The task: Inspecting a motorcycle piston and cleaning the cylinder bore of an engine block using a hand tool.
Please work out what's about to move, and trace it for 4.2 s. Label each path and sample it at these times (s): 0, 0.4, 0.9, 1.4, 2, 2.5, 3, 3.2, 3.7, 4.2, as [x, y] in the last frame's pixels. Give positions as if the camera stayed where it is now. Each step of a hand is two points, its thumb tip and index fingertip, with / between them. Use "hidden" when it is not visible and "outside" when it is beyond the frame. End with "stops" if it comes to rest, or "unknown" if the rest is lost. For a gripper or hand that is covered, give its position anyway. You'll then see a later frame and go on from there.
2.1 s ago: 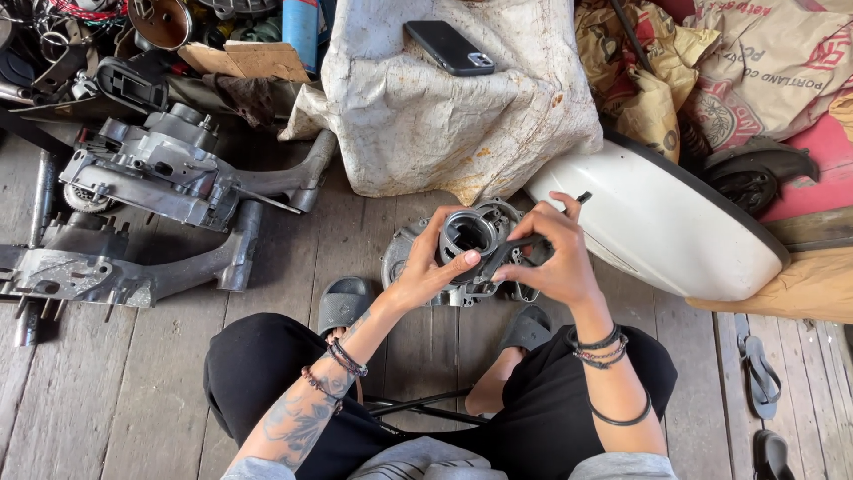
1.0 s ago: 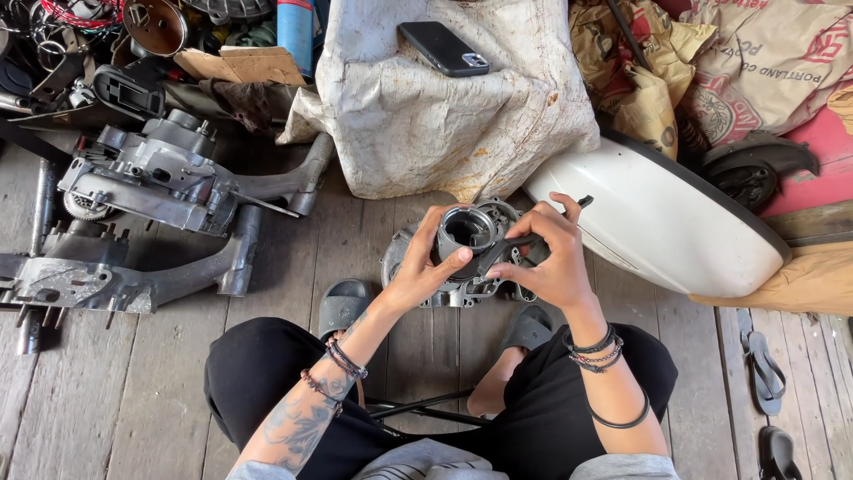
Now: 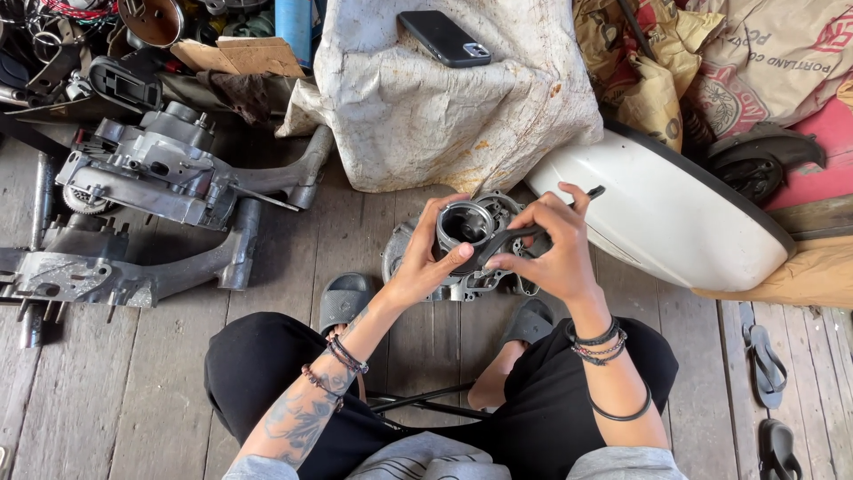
silver metal piston: [464, 235] [462, 232] [461, 232] [465, 238] [462, 246] [455, 244] [462, 252] [449, 239] [445, 230] [447, 228]
black-handled brush: [530, 231] [532, 228] [541, 222] [539, 221] [532, 229] [525, 233] [528, 232] [514, 239] stops
left hand: [475, 246]/[468, 198] [469, 239]/[467, 197] [467, 236]/[464, 196] [457, 233]/[474, 201] [450, 228]/[480, 208] [446, 223]/[472, 206] [461, 236]/[486, 220] [436, 221]/[464, 204] [439, 220]/[451, 194] [435, 214]/[445, 194]
right hand: [479, 267]/[513, 233] [475, 267]/[511, 232] [483, 250]/[521, 225] [491, 250]/[523, 224] [489, 264]/[516, 237] [478, 267]/[506, 242] [493, 265]/[513, 240] [469, 278]/[494, 249] [461, 275]/[492, 248] [459, 269]/[492, 245]

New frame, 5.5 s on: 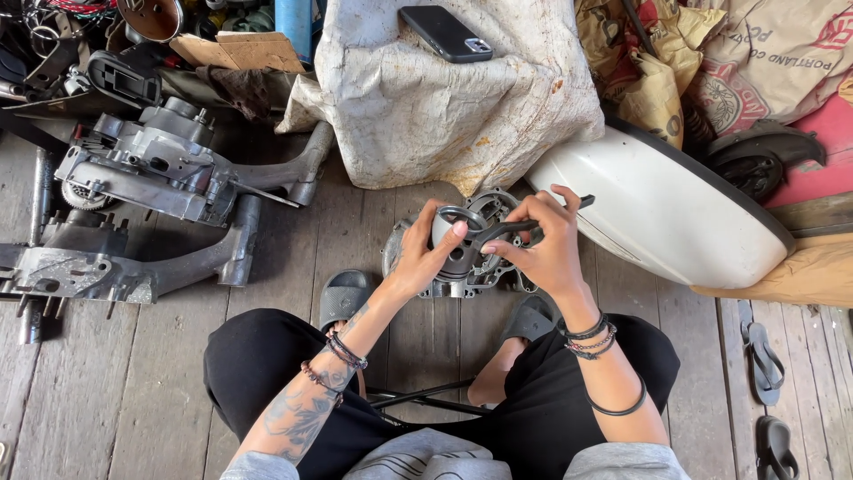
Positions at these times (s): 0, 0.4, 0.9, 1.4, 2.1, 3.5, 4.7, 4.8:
silver metal piston: [457, 243] [445, 233] [460, 245] [460, 246] [446, 240] [450, 226] [440, 219] [441, 219]
black-handled brush: [530, 223] [510, 236] [537, 220] [538, 222] [517, 230] [515, 237] [522, 228] [514, 236]
left hand: [467, 225]/[462, 217] [438, 209]/[447, 214] [463, 221]/[471, 227] [454, 214]/[469, 231] [442, 195]/[438, 208] [428, 203]/[455, 192] [448, 217]/[446, 190] [451, 217]/[445, 189]
right hand: [476, 248]/[511, 231] [455, 270]/[489, 247] [484, 242]/[517, 228] [476, 244]/[515, 227] [461, 262]/[497, 237] [453, 270]/[491, 245] [461, 253]/[500, 232] [448, 264]/[488, 243]

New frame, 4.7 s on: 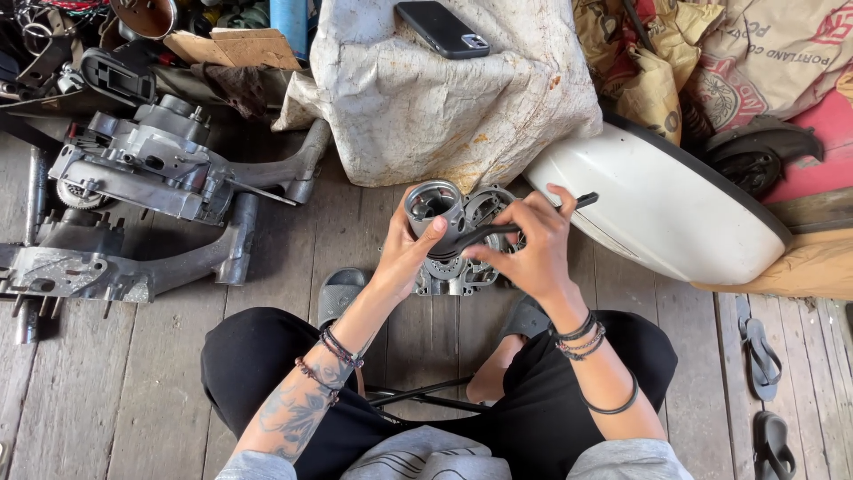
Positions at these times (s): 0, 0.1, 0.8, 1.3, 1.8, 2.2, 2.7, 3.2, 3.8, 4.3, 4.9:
silver metal piston: [436, 219] [436, 218] [437, 217] [435, 234] [442, 240] [444, 237] [446, 232] [447, 230] [438, 227] [452, 243] [457, 240]
left hand: [444, 217]/[442, 189] [446, 216]/[440, 188] [420, 204]/[441, 188] [419, 219]/[453, 189] [440, 234]/[460, 190] [451, 233]/[460, 213] [461, 231]/[458, 208] [462, 232]/[453, 203] [437, 217]/[448, 204] [446, 236]/[462, 222] [452, 227]/[467, 219]
right hand: [456, 253]/[496, 231] [444, 264]/[484, 242] [463, 248]/[504, 226] [469, 250]/[499, 227] [468, 264]/[498, 232] [466, 266]/[496, 234] [471, 251]/[505, 225] [456, 267]/[494, 237] [462, 263]/[495, 234] [478, 247]/[504, 221] [473, 264]/[508, 229]

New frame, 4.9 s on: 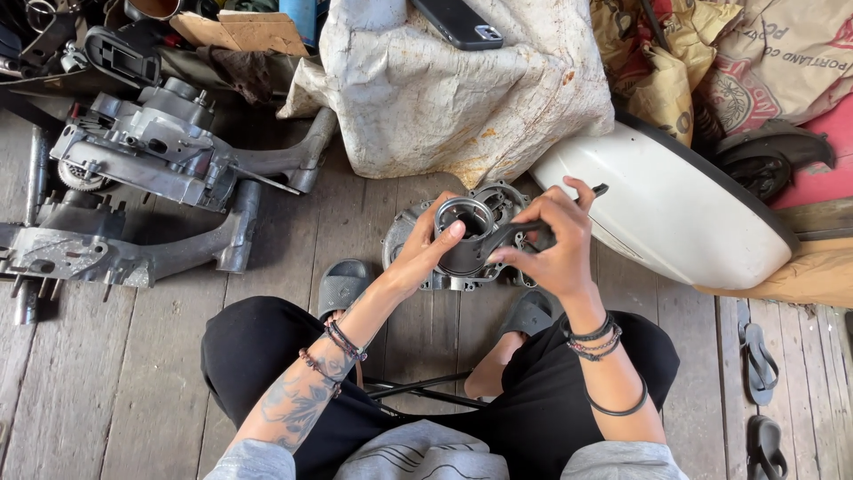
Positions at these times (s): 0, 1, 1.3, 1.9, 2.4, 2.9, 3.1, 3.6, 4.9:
silver metal piston: [464, 236] [463, 238] [464, 236] [470, 237] [468, 235] [467, 235] [465, 234] [464, 230] [452, 218]
black-handled brush: [538, 224] [534, 232] [534, 230] [536, 227] [534, 232] [533, 233] [543, 223] [547, 221] [521, 230]
left hand: [460, 222]/[475, 215] [460, 221]/[473, 220] [466, 226]/[475, 218] [473, 232]/[479, 217] [479, 238]/[478, 213] [476, 233]/[476, 213] [473, 232]/[475, 214] [470, 231]/[471, 208] [446, 204]/[456, 195]
right hand: [480, 261]/[516, 226] [474, 274]/[510, 237] [477, 279]/[512, 236] [486, 278]/[518, 234] [479, 279]/[514, 239] [475, 280]/[510, 241] [485, 265]/[522, 228] [484, 257]/[523, 225] [454, 262]/[497, 239]

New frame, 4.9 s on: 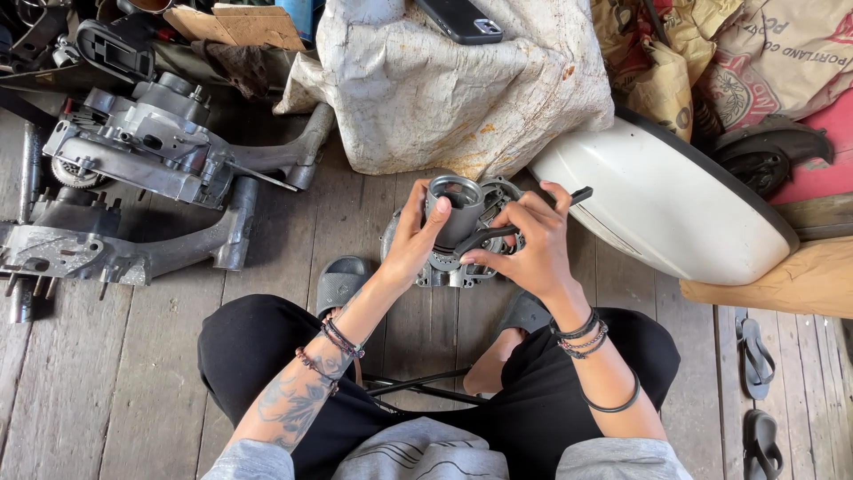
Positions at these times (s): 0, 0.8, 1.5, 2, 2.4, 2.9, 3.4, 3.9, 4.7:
silver metal piston: [452, 213] [451, 215] [443, 213] [455, 219] [458, 230] [449, 219] [450, 220] [457, 228] [458, 228]
left hand: [446, 200]/[456, 191] [439, 198]/[434, 194] [440, 190]/[445, 191] [456, 201]/[455, 186] [478, 221]/[470, 212] [437, 194]/[438, 194] [452, 198]/[444, 193] [474, 213]/[465, 205] [458, 203]/[465, 200]
right hand: [453, 258]/[497, 235] [456, 259]/[495, 238] [452, 255]/[489, 238] [467, 244]/[507, 227] [474, 241]/[511, 226] [454, 259]/[491, 240] [456, 251]/[494, 234] [475, 232]/[515, 222] [476, 236]/[513, 222]

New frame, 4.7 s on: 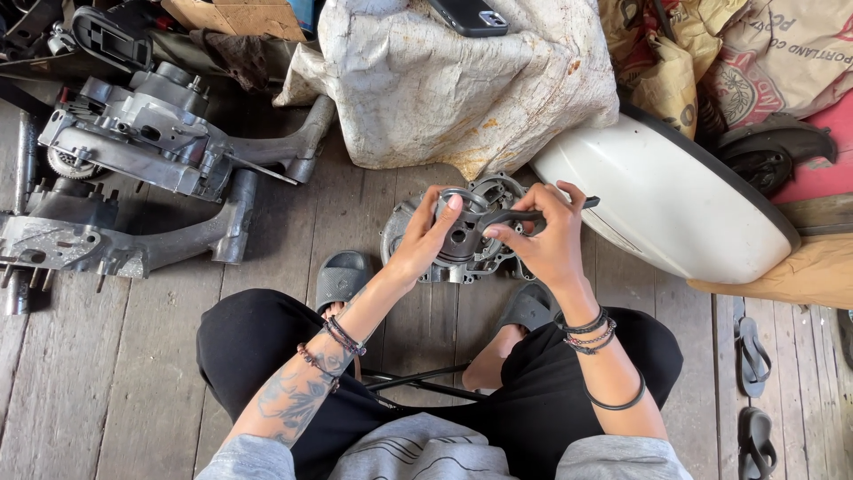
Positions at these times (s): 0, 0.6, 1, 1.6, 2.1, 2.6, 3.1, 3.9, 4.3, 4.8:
silver metal piston: [460, 225] [451, 217] [448, 210] [463, 220] stops
black-handled brush: [536, 215] [534, 216] [515, 226] [539, 205] [531, 208] [534, 211] [537, 212] [526, 222] [530, 221] [536, 215]
left hand: [460, 200]/[467, 197] [436, 182]/[443, 185] [459, 204]/[437, 179] [460, 206]/[459, 186] [450, 191]/[478, 181] [455, 203]/[469, 185] [463, 212]/[465, 188] [474, 219]/[464, 190] stops
right hand: [478, 233]/[515, 220] [473, 239]/[512, 224] [450, 253]/[494, 236] [486, 227]/[520, 211] [481, 239]/[512, 216] [478, 240]/[510, 217] [478, 241]/[514, 217] [467, 260]/[505, 230] [468, 256]/[507, 227] [474, 248]/[512, 221]

